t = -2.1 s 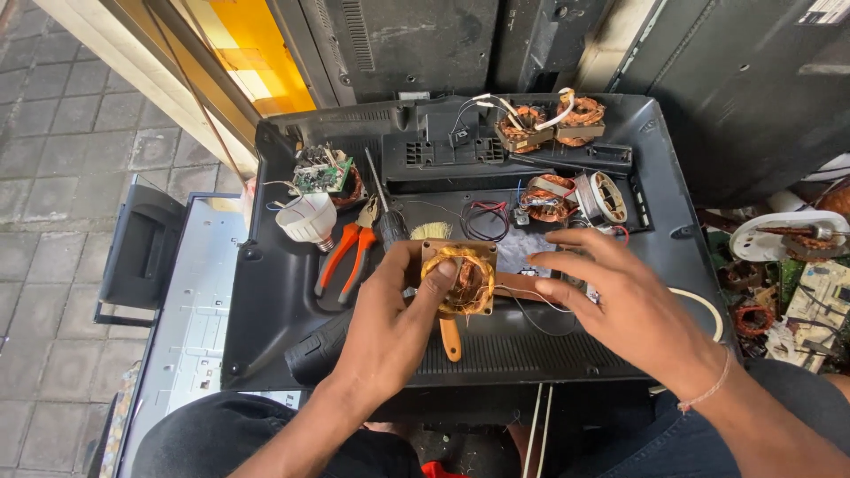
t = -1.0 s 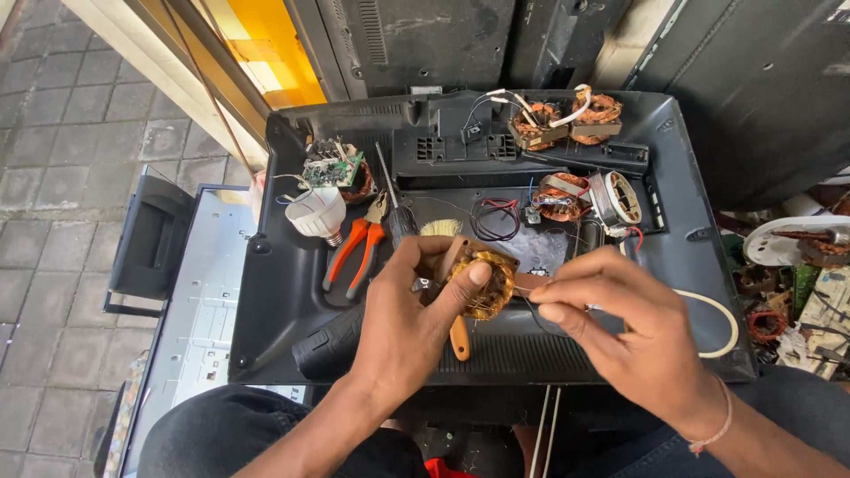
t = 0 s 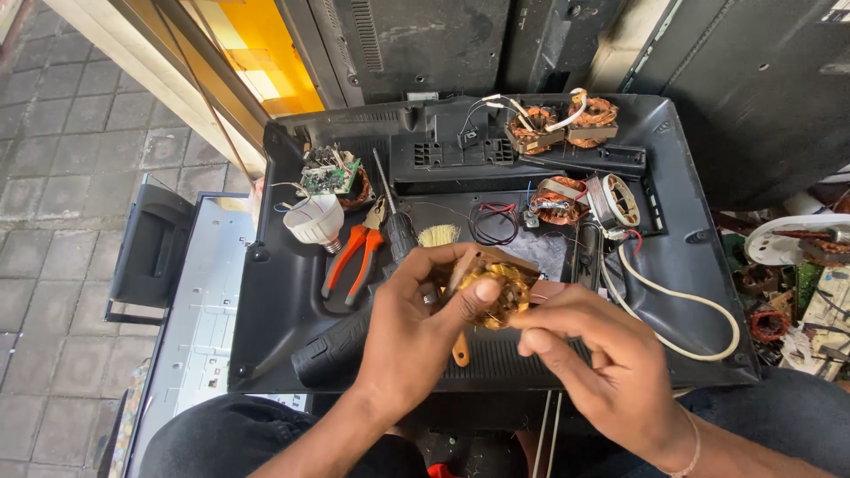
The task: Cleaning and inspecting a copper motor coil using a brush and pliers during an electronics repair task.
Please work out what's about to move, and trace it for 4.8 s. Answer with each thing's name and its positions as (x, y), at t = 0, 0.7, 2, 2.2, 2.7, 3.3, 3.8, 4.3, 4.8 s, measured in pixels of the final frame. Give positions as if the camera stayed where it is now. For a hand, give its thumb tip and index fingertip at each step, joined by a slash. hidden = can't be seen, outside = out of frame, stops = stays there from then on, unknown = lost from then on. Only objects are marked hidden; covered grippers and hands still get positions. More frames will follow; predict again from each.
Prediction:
square motor stator with golden copper windings: (493, 287) (533, 268) (543, 262) (570, 241) (528, 264) (557, 255) (530, 284) (568, 262) (549, 275)
left hand: (494, 286)/(478, 254) (504, 298)/(496, 270) (538, 352)/(510, 367) (541, 370)/(493, 398) (509, 330)/(489, 371) (520, 318)/(511, 269) (534, 325)/(509, 332) (545, 359)/(502, 378) (534, 351)/(496, 351)
right hand: (534, 336)/(515, 317) (572, 264)/(518, 248) (582, 273)/(552, 255) (599, 249)/(564, 243) (580, 249)/(523, 247) (604, 248)/(551, 259) (563, 288)/(514, 265) (608, 242)/(544, 248) (590, 257)/(527, 250)

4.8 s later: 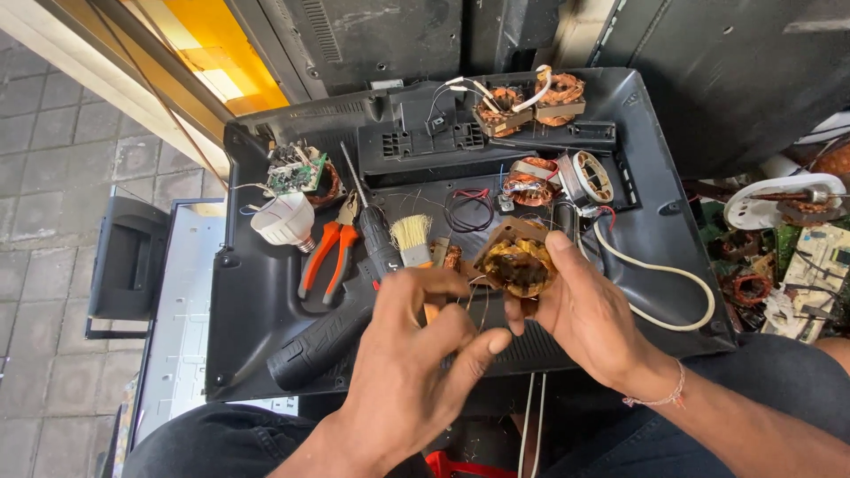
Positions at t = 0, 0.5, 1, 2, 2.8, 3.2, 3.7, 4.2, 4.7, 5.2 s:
square motor stator with golden copper windings: (517, 260) (501, 271) (531, 234) (504, 267) (493, 277) (499, 276) (511, 271) (501, 280) (509, 266) (508, 262)
left hand: (496, 341)/(461, 344) (426, 269)/(417, 322) (334, 282)/(344, 332) (433, 271)/(415, 230) (482, 304)/(483, 315) (483, 315)/(477, 301) (463, 307)/(471, 307) (466, 310)/(476, 314) (506, 358)/(509, 362) (467, 299)/(471, 287)
right hand: (555, 239)/(495, 236) (535, 253)/(483, 258) (574, 220)/(511, 207) (543, 245)/(484, 261) (529, 273)/(480, 269) (539, 262)/(481, 255) (550, 258)/(494, 254) (541, 265)/(490, 265) (543, 262)/(502, 258) (542, 257)/(503, 250)

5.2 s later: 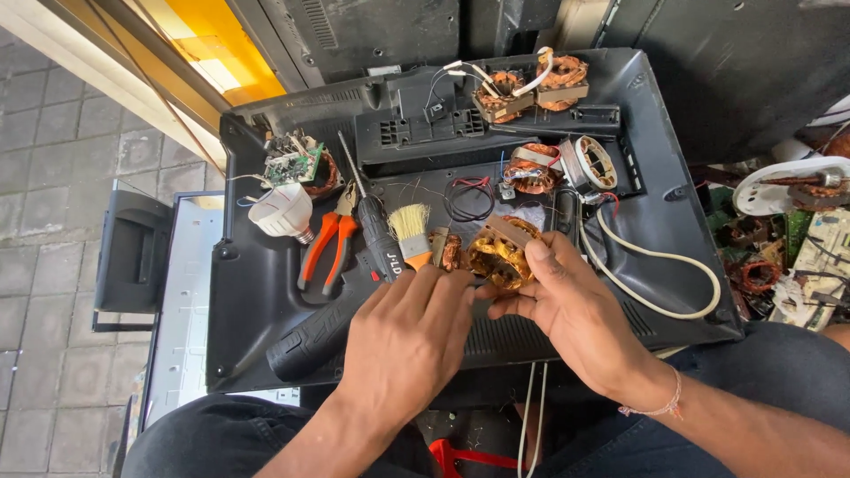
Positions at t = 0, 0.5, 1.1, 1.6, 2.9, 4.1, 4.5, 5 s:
square motor stator with golden copper windings: (503, 254) (494, 269) (503, 277) (514, 298) (520, 318) (533, 277) (559, 270) (522, 302)
left hand: (461, 292)/(466, 279) (485, 298)/(473, 313) (452, 290)/(474, 264) (512, 331)/(520, 310) (518, 333)/(517, 335) (377, 290)/(371, 314) (412, 283)/(418, 278) (510, 331)/(512, 311)
right hand: (538, 248)/(499, 241) (529, 264)/(493, 267) (539, 242)/(480, 297) (545, 240)/(476, 250) (535, 264)/(479, 277) (554, 227)/(498, 240) (578, 217)/(519, 233) (534, 246)/(482, 263)

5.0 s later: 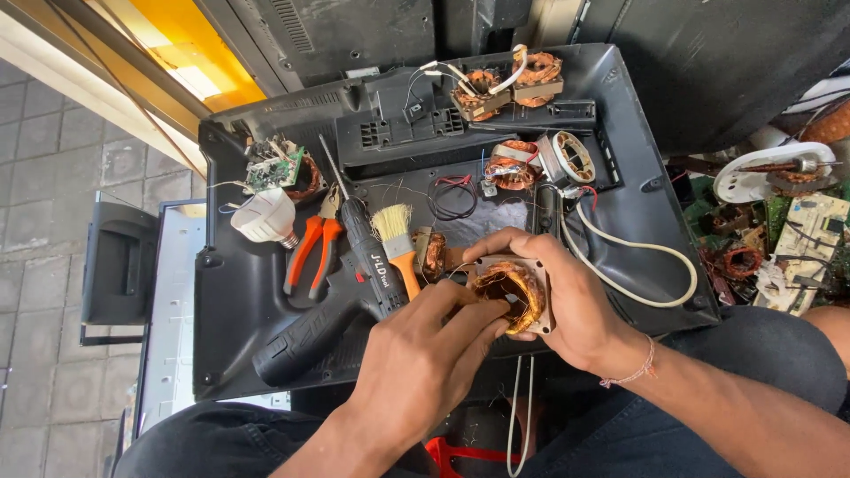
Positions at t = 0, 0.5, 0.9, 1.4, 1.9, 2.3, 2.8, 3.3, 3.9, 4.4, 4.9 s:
square motor stator with golden copper windings: (511, 295) (502, 310) (509, 316) (509, 305) (506, 314) (541, 264) (507, 304) (515, 305) (536, 278) (520, 297) (516, 305)
left hand: (499, 324)/(501, 304) (474, 304)/(468, 311) (480, 329)/(478, 339) (450, 295)/(444, 291) (505, 346)/(498, 347) (429, 324)/(385, 377) (493, 323)/(489, 304) (469, 313)/(457, 353) (436, 289)/(446, 307) (473, 313)/(472, 300) (476, 318)/(481, 326)
right hand: (521, 239)/(470, 258) (505, 254)/(457, 278) (508, 256)/(458, 277) (512, 247)/(465, 272) (505, 261)/(463, 277) (543, 219)/(499, 240) (514, 251)/(466, 270) (520, 247)/(468, 269) (543, 220)/(489, 243) (530, 243)/(475, 258) (534, 247)/(472, 264)

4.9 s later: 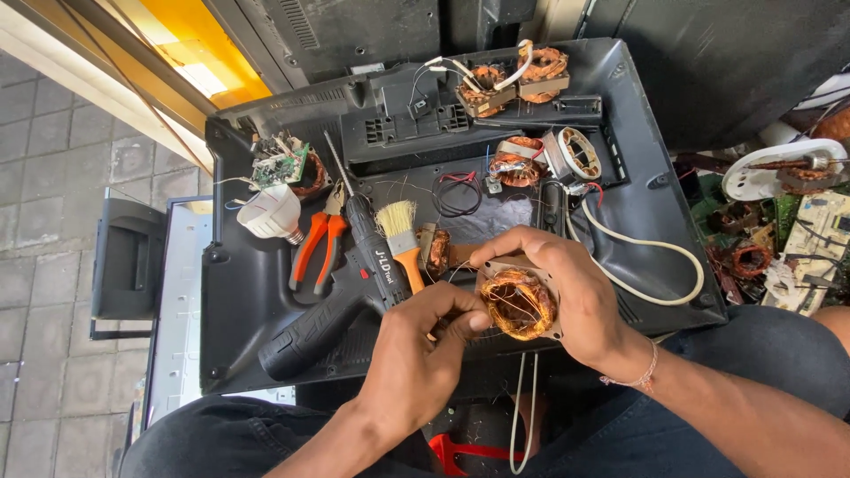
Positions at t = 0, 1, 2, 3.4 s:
square motor stator with golden copper windings: (519, 303) (594, 219) (606, 216) (579, 215)
orange-handled pliers: (323, 235) (323, 235) (296, 230) (488, 324)
left hand: (480, 315)/(484, 324) (298, 226)/(301, 217) (296, 245)/(272, 280) (486, 355)/(481, 364)
right hand: (536, 245)/(475, 262) (625, 164)/(563, 176) (631, 165)/(575, 169) (602, 165)/(551, 169)

